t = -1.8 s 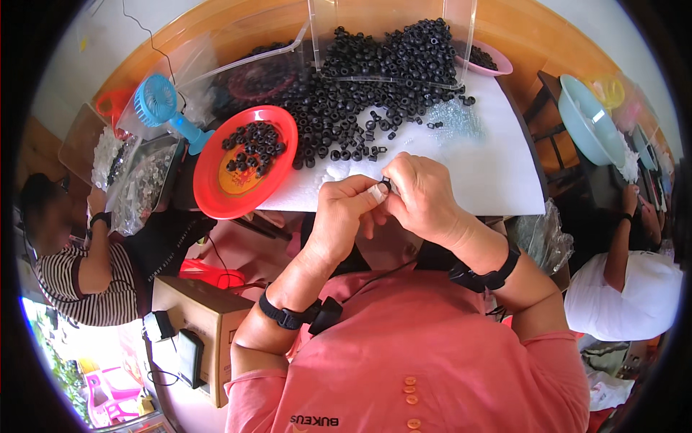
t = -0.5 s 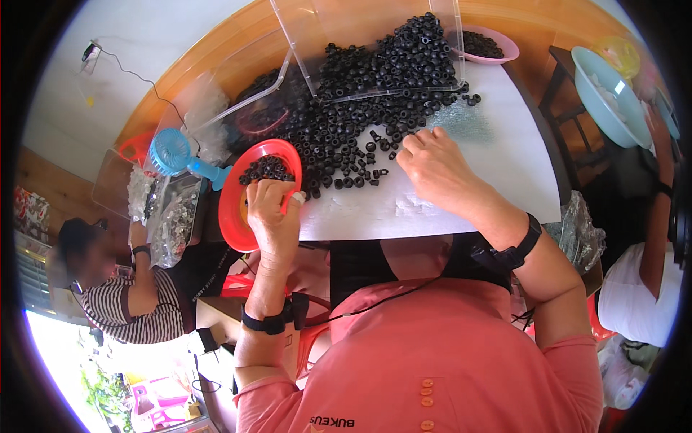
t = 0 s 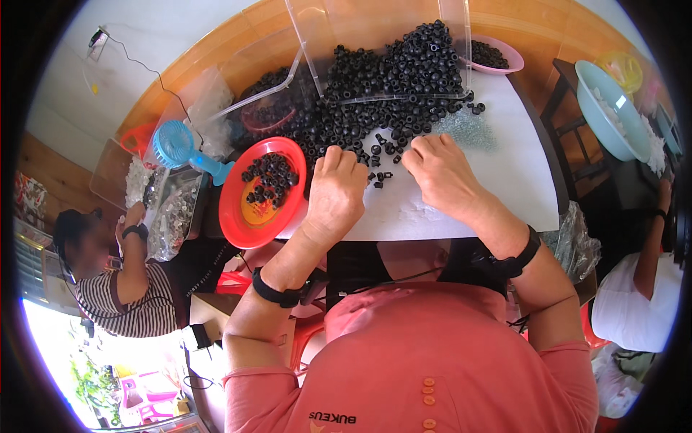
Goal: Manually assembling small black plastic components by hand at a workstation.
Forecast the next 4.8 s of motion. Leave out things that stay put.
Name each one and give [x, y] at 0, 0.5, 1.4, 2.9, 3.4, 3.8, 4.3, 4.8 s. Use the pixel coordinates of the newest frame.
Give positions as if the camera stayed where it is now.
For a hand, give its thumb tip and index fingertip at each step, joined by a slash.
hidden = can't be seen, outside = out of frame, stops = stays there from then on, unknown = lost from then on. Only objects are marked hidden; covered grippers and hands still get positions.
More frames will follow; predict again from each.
small black plastic insert: hidden hidden hidden hidden [401, 182] [368, 192] [364, 200] [369, 200]
left hand: [361, 184]/[361, 176] [363, 203]/[368, 187] [374, 202]/[378, 198] [373, 207]/[380, 195] [373, 207]/[378, 198] [366, 204]/[370, 195] [363, 203]/[366, 198] [368, 205]/[370, 201]
right hand: [416, 171]/[415, 165] [404, 184]/[401, 177] [383, 215]/[376, 203] [425, 171]/[430, 171] [408, 182]/[406, 178] [375, 190]/[377, 188] [371, 201]/[371, 196] [380, 210]/[378, 202]

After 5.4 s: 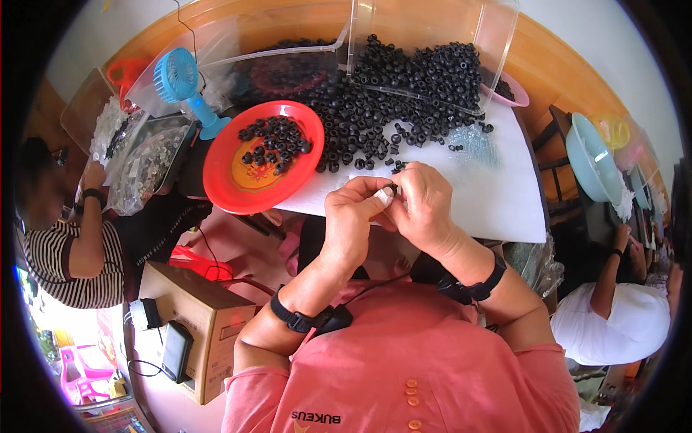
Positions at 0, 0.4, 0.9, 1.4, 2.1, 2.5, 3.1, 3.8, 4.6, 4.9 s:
black plastic cap: [391, 189] [401, 208] hidden hidden hidden hidden hidden hidden hidden hidden
small metal spring: hidden hidden hidden hidden [433, 172] [430, 169] [443, 166] [454, 161] [472, 157] [461, 160]
left hand: [384, 186]/[389, 185] [393, 200]/[398, 208] [283, 155]/[280, 140] [357, 161]/[364, 151] [384, 195]/[394, 182] [397, 186]/[405, 172] [430, 178]/[430, 172] [445, 165]/[441, 171] [435, 146]/[430, 144] [384, 193]/[390, 179]
right hand: [393, 193]/[402, 187] [391, 207]/[405, 203] [456, 186]/[452, 182] [459, 174]/[457, 171] [439, 168]/[441, 167] [434, 169]/[433, 168] [445, 167]/[445, 160] [457, 160]/[462, 152] [476, 155]/[485, 148] [467, 159]/[476, 151]

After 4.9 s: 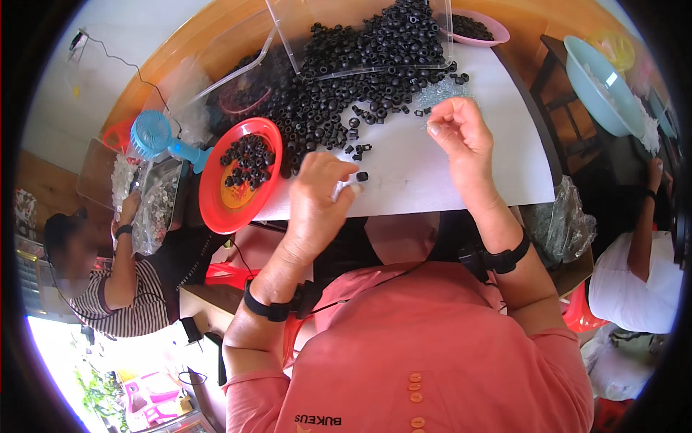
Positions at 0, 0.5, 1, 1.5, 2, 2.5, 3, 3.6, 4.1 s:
black plastic cap: [362, 176] [381, 181] [370, 182] [359, 183] [353, 177] [368, 176] [378, 177] [371, 177] [371, 180]
small black plastic insert: hidden hidden hidden hidden hidden hidden [395, 152] [371, 171] hidden
small metal spring: [426, 127] [381, 173] hidden hidden hidden hidden hidden hidden hidden
left hand: [351, 183]/[352, 168] [379, 188]/[380, 175] [374, 191]/[378, 182] [358, 188]/[359, 178] [351, 178]/[357, 167] [364, 180]/[373, 167] [375, 180]/[381, 169] [370, 176]/[374, 171] [371, 179]/[373, 175]
right hand: [433, 123]/[440, 111] [390, 168]/[391, 155] [378, 180]/[381, 167] [379, 145]/[374, 140] [411, 147]/[405, 146] [414, 154]/[411, 151] [405, 151]/[403, 147] [376, 172]/[379, 169] [383, 180]/[383, 174]

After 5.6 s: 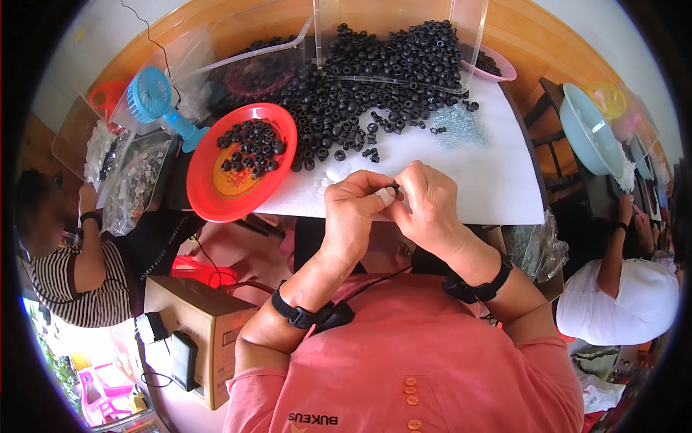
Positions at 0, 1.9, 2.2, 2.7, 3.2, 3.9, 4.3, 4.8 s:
black plastic cap: hidden hidden hidden [418, 182] [394, 189] [357, 188] [360, 189] [380, 190]
left hand: [391, 187]/[393, 181] [364, 125]/[361, 122] [370, 115]/[367, 111] [411, 178]/[421, 175] [386, 187]/[400, 181] [345, 187]/[358, 178] [353, 188]/[362, 180] [375, 190]/[384, 182]
right hand: [396, 196]/[405, 187] [464, 180]/[464, 178] [464, 181]/[471, 180] [432, 178]/[437, 176] [404, 197]/[407, 189] [408, 155]/[406, 152] [430, 161]/[424, 156] [433, 159]/[431, 158]

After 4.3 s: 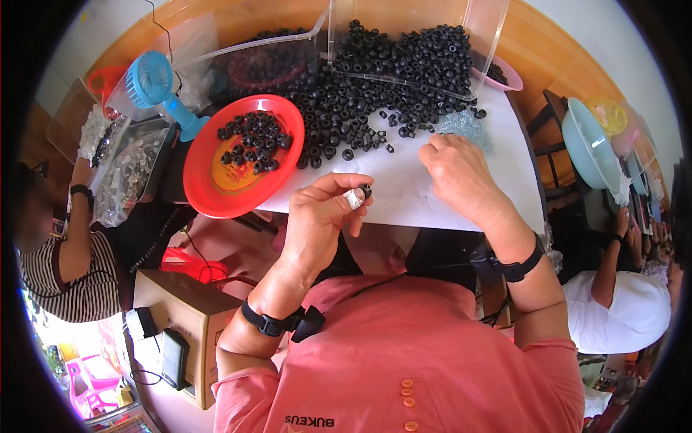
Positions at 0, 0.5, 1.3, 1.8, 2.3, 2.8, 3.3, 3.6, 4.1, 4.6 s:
black plastic cap: [365, 191] [386, 193] [404, 186] [403, 188] [405, 194] [399, 194] stops
small black plastic insert: hidden hidden [415, 174] [410, 181] [407, 187] [404, 187] [401, 188] [403, 186] hidden hidden
left hand: [359, 190]/[368, 181] [382, 192]/[390, 185] [400, 185]/[405, 181] [402, 187]/[403, 182] [400, 192]/[402, 186] [393, 192]/[395, 187] stops
right hand: [435, 166]/[430, 160] [438, 164]/[436, 163] [423, 172]/[427, 172] [416, 178]/[424, 179] [411, 178]/[419, 182] [405, 180]/[411, 186] [407, 188]/[411, 188] [412, 190]/[413, 187] [408, 198]/[414, 193] [405, 198]/[411, 193]

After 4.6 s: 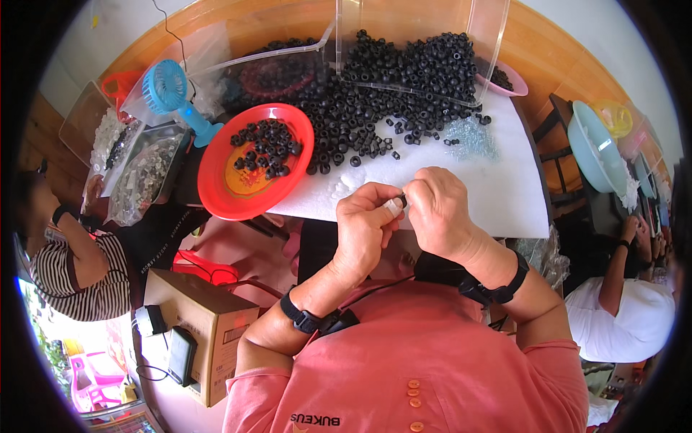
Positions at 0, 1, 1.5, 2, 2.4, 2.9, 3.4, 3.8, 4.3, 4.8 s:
left hand: [398, 199]/[400, 195] [401, 198]/[404, 193] [408, 200]/[410, 207] [406, 207]/[409, 210] [402, 206]/[405, 212] [391, 214]/[409, 200] [406, 208]/[415, 202] [406, 204]/[413, 199] [354, 181]/[350, 171] [394, 141]/[402, 137]
right hand: [411, 202]/[417, 197] [402, 209]/[413, 203] [407, 208]/[422, 199] [402, 214]/[420, 205] [401, 212]/[419, 209] [410, 201]/[415, 198] [425, 201]/[421, 201] [421, 198]/[427, 195] [459, 185]/[462, 183] [488, 187]/[488, 182]

